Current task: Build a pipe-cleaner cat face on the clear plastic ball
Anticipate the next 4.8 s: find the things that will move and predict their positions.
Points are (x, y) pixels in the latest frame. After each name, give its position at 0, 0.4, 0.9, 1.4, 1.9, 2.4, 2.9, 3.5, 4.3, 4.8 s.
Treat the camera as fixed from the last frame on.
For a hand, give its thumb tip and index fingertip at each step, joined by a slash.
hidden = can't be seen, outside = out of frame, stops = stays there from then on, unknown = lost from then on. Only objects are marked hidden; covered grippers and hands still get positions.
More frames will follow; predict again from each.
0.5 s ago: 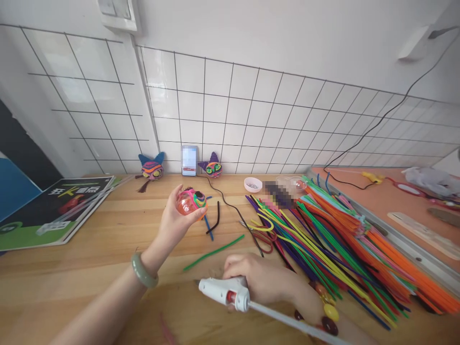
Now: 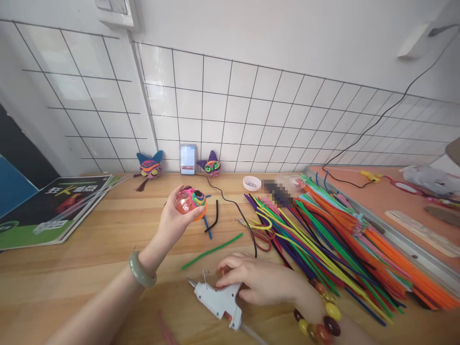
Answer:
clear plastic ball with pipe-cleaner cat face: (191, 202) (193, 203) (215, 220) (230, 236) (228, 235) (239, 229) (235, 231) (235, 226) (228, 221) (232, 220)
left hand: (203, 206)/(185, 186) (203, 204)/(187, 186) (229, 235)/(212, 195) (241, 256)/(229, 208) (240, 256)/(223, 202) (202, 204)/(207, 221) (233, 231)/(227, 208) (227, 224)/(232, 212) (238, 236)/(221, 209) (238, 233)/(227, 213)
right hand: (242, 292)/(217, 293) (226, 253)/(222, 255) (239, 232)/(236, 213) (241, 236)/(237, 215) (239, 236)/(234, 215) (252, 234)/(250, 204) (241, 254)/(244, 211) (244, 245)/(251, 205) (247, 232)/(243, 208) (250, 232)/(244, 209)

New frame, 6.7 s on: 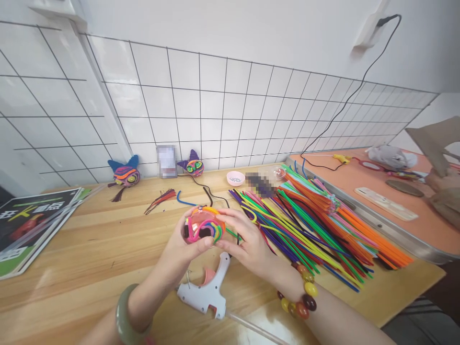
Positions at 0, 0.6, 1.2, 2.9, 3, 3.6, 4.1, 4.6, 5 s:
clear plastic ball with pipe-cleaner cat face: (206, 226) (151, 198) (67, 180) (169, 204) (169, 204) (171, 205) (176, 208) (201, 222) (208, 233)
short blue pipe cleaner: hidden hidden hidden hidden hidden hidden hidden (229, 222) (226, 237)
left hand: (211, 236)/(202, 208) (135, 190)/(148, 181) (36, 172)/(62, 159) (165, 197)/(170, 191) (165, 197)/(171, 192) (167, 198)/(172, 193) (173, 201)/(178, 193) (199, 220)/(201, 207) (208, 225)/(214, 216)
right hand: (218, 246)/(214, 217) (249, 195)/(245, 192) (235, 210)/(231, 207) (258, 216)/(261, 211) (258, 217)/(261, 211) (293, 207)/(297, 205) (287, 194)/(284, 190) (238, 226)/(233, 225) (230, 243)/(218, 243)

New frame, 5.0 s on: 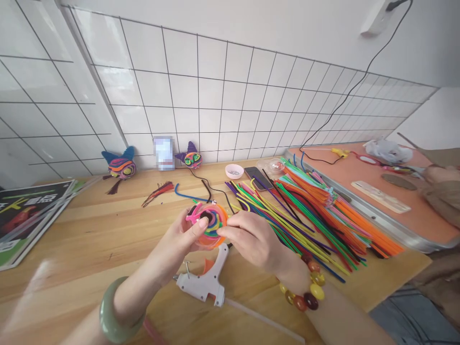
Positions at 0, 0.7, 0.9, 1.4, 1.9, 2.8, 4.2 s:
short blue pipe cleaner: (226, 228) (220, 233) (220, 232) (232, 223) (230, 226) (234, 223) (232, 221)
left hand: (208, 217)/(213, 208) (219, 232)/(211, 205) (220, 235)/(212, 208) (221, 238)/(217, 212) (222, 241)/(213, 208) (224, 237)/(209, 203) (217, 233)/(183, 191)
right hand: (229, 234)/(217, 234) (227, 235)/(223, 234) (227, 232)/(225, 232) (224, 233)/(222, 208) (226, 233)/(217, 214) (231, 229)/(219, 209) (231, 225)/(221, 205)

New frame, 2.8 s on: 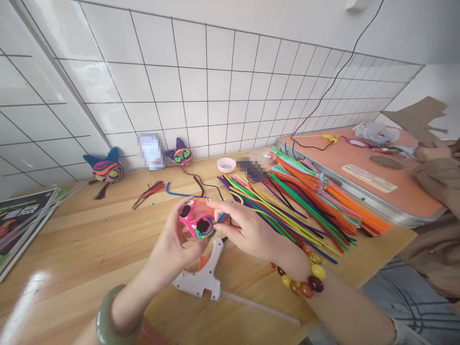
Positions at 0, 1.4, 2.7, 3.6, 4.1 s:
left hand: (213, 233)/(197, 200) (208, 229)/(167, 191) (213, 231)/(194, 200) (211, 229)/(198, 203) (211, 228)/(200, 204)
right hand: (219, 226)/(205, 206) (221, 220)/(208, 202) (220, 220)/(211, 197) stops

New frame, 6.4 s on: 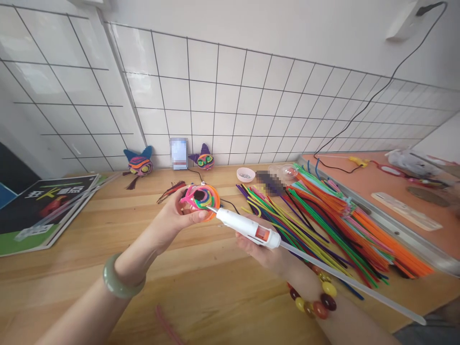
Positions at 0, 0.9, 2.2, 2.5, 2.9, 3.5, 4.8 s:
right hand: (235, 241)/(242, 242) (236, 240)/(246, 241) (240, 236)/(244, 235) (238, 236)/(244, 234) (239, 236)/(246, 236) (237, 240)/(252, 241) (237, 240)/(251, 241)

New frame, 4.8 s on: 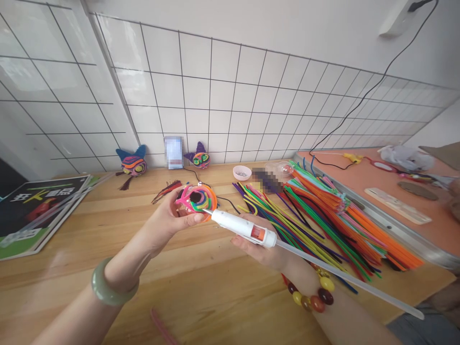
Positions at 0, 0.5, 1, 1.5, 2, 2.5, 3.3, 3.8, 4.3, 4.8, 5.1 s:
clear plastic ball with pipe-cleaner cat face: (197, 201) (197, 202) (196, 201) (196, 201) (196, 201) (197, 202) (163, 182) (179, 189) (183, 191) (210, 210) (215, 213)
white hot glue gun: (244, 228) (243, 227) (247, 223) (246, 225) (247, 224) (243, 229) (210, 266) (208, 277) stops
short blue pipe cleaner: hidden hidden hidden hidden hidden hidden (250, 226) (248, 235) (253, 228) (240, 225) (231, 230)
left hand: (206, 214)/(199, 187) (206, 214)/(200, 187) (206, 213)/(202, 187) (205, 213)/(199, 187) (205, 213)/(200, 187) (206, 215)/(199, 188) (168, 182)/(165, 172) (185, 192)/(180, 180) (191, 193)/(186, 181) (216, 220)/(211, 198) (224, 225)/(216, 201)
right hand: (233, 240)/(247, 240) (233, 238)/(247, 240) (236, 233)/(248, 236) (235, 236)/(246, 236) (236, 234)/(248, 236) (232, 241)/(245, 239) (218, 272)/(211, 262) (251, 225)/(239, 229) (257, 225)/(250, 231) (241, 228)/(236, 232) (240, 231)/(239, 236)

